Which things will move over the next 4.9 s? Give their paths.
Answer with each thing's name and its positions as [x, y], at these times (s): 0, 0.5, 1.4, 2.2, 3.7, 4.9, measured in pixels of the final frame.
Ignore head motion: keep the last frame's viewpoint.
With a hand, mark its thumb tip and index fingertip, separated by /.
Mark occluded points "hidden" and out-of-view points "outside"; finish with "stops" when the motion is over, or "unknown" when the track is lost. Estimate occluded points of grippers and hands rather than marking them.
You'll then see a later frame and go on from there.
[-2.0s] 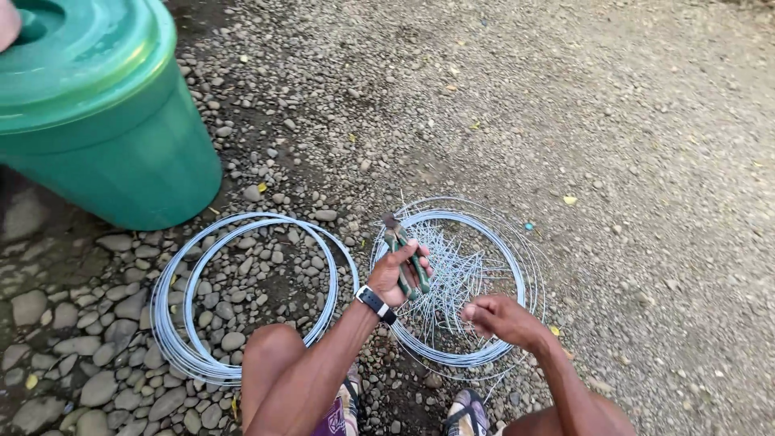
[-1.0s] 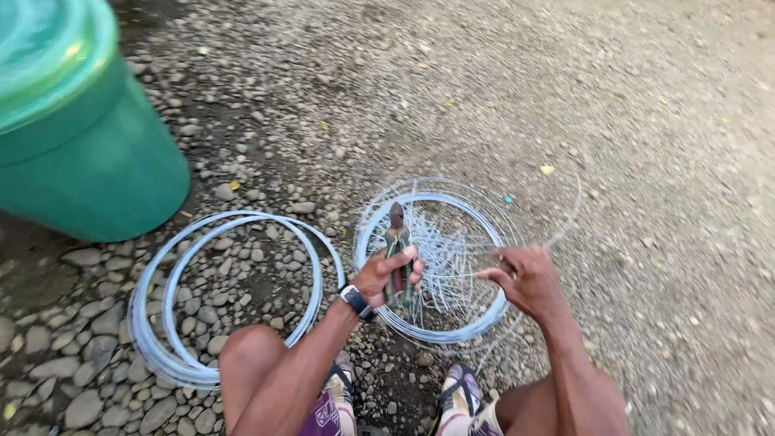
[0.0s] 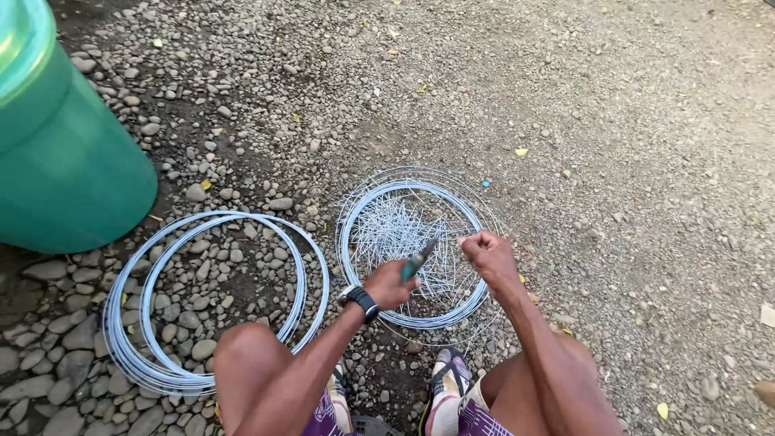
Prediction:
green-handled cutting pliers: [417, 262] [421, 262] [396, 254] [410, 279] [425, 273] [419, 299]
long thin wire strand: [499, 220] [500, 224] [499, 231] [505, 239] [512, 225] [504, 236]
left hand: [417, 284]/[411, 278] [423, 282]/[413, 280] [413, 267]/[403, 277] [407, 297]/[401, 289] [427, 286]/[420, 282] [411, 316]/[405, 315]
right hand: [459, 243]/[462, 248] [452, 247]/[450, 247] [454, 272]/[451, 277] [468, 311]/[467, 319] [456, 259]/[449, 256] [459, 265]/[460, 273]

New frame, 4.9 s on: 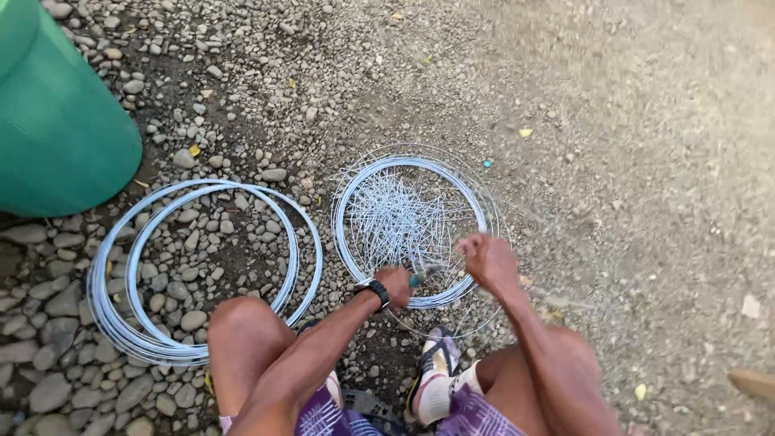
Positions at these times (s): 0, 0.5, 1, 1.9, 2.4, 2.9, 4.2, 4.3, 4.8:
green-handled cutting pliers: [418, 279] [388, 289] [363, 288] [365, 267] [335, 263] [273, 223] [289, 243] [286, 236] [260, 223]
long thin wire strand: [509, 218] [523, 226] [506, 184] [520, 186] [518, 194] [398, 351] [355, 323] [360, 325] [399, 321]
left hand: [409, 295]/[403, 294] [383, 304]/[377, 299] [373, 288]/[369, 293] [382, 270]/[378, 265] [353, 256]/[346, 255] [293, 207]/[292, 211] [303, 229]/[306, 235] [298, 222]/[300, 228] [278, 211]/[280, 214]
right hand: [461, 247]/[461, 255] [475, 231]/[465, 226] [543, 225]/[532, 214] [560, 224]/[557, 221] [567, 225]/[568, 214] [557, 200]/[560, 188] [388, 336]/[384, 324] [411, 345]/[407, 335] [569, 307]/[563, 295]

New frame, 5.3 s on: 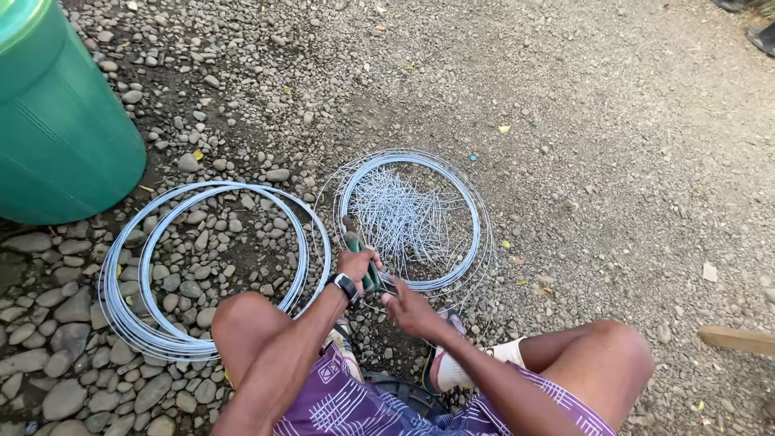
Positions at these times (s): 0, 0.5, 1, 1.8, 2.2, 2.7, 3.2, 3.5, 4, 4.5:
green-handled cutting pliers: [361, 254] [316, 217] [323, 225] [318, 237] [370, 240] [362, 223] [364, 237] [357, 235] [388, 229] [396, 235]
long thin wire strand: [484, 272] [413, 324] [490, 315] [548, 284] [522, 262] [564, 284] [499, 229] [500, 223] stops
left hand: [374, 252]/[375, 256] [328, 209]/[327, 207] [334, 206]/[337, 214] [327, 227]/[332, 234] [374, 226]/[378, 233] [369, 206]/[372, 210] [380, 231]/[373, 230] [374, 231]/[373, 230] [402, 222]/[406, 226] [410, 231]/[412, 239]
right hand: [391, 296]/[389, 276] [491, 332]/[473, 335] [548, 304]/[544, 308] [570, 246]/[576, 223] [418, 262]/[420, 233] [498, 286]/[486, 283] [430, 309]/[422, 298] [449, 285]/[436, 270] [460, 301]/[448, 286] [472, 301]/[470, 296]

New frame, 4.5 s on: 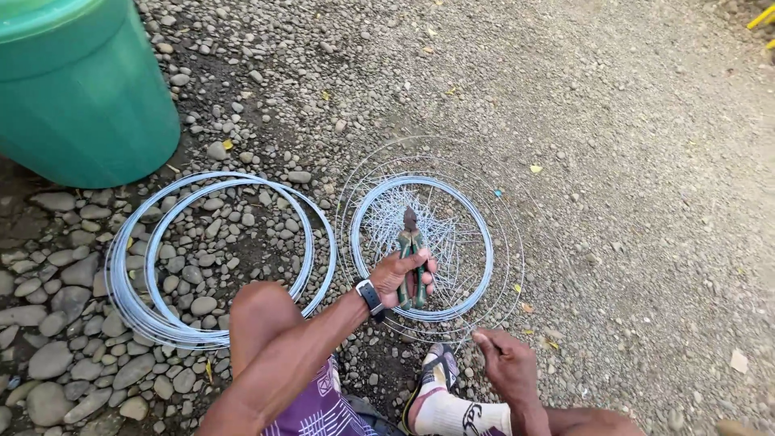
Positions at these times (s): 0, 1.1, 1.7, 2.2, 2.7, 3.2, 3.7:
green-handled cutting pliers: [411, 256] [426, 274] [447, 282] [444, 288] [415, 280] [430, 277] [436, 250]
long thin wire strand: [523, 260] [544, 256] [550, 254] [544, 250] [544, 252] [543, 257] [553, 244]
left hand: [426, 255]/[427, 263] [420, 295]/[418, 293] [441, 303]/[432, 302] [444, 302]/[432, 302] [414, 294]/[418, 285] [424, 289]/[422, 287] [454, 255]/[454, 254]
right hand: [478, 338]/[476, 332] [501, 284]/[500, 277] [483, 273]/[481, 266] [476, 279]/[472, 273] [472, 320]/[466, 338] [496, 301]/[482, 298] [469, 276]/[458, 285]

